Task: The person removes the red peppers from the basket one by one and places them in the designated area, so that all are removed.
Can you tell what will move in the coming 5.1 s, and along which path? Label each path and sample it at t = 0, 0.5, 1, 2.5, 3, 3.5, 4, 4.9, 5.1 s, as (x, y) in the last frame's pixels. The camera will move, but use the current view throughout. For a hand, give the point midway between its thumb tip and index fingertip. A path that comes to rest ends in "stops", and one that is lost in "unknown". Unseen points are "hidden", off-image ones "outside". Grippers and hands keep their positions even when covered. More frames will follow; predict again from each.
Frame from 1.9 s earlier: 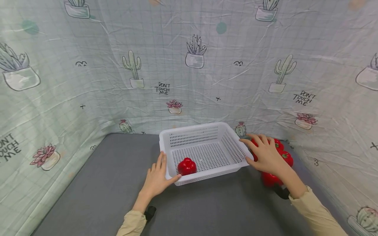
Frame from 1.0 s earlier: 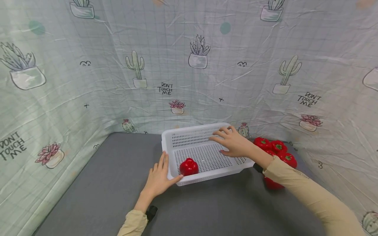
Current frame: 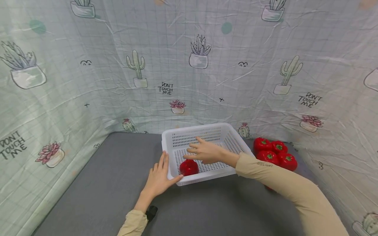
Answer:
red bell pepper: (189, 168) (189, 169) (189, 169) (197, 155) (206, 151) (216, 155) (231, 164) (260, 171) (269, 175)
right hand: (192, 161) (189, 170) (188, 171) (197, 158) (204, 158) (214, 163) (229, 170) (258, 173) (265, 174)

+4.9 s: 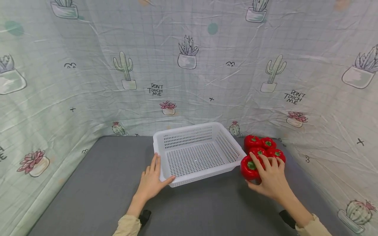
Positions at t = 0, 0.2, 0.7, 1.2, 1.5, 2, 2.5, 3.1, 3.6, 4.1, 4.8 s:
red bell pepper: (251, 168) (259, 170) (281, 171) (292, 172) (293, 173) (291, 174) (288, 173) (286, 175) stops
right hand: (249, 170) (255, 170) (279, 171) (292, 172) (290, 173) (290, 176) (287, 176) (284, 177) (282, 176) stops

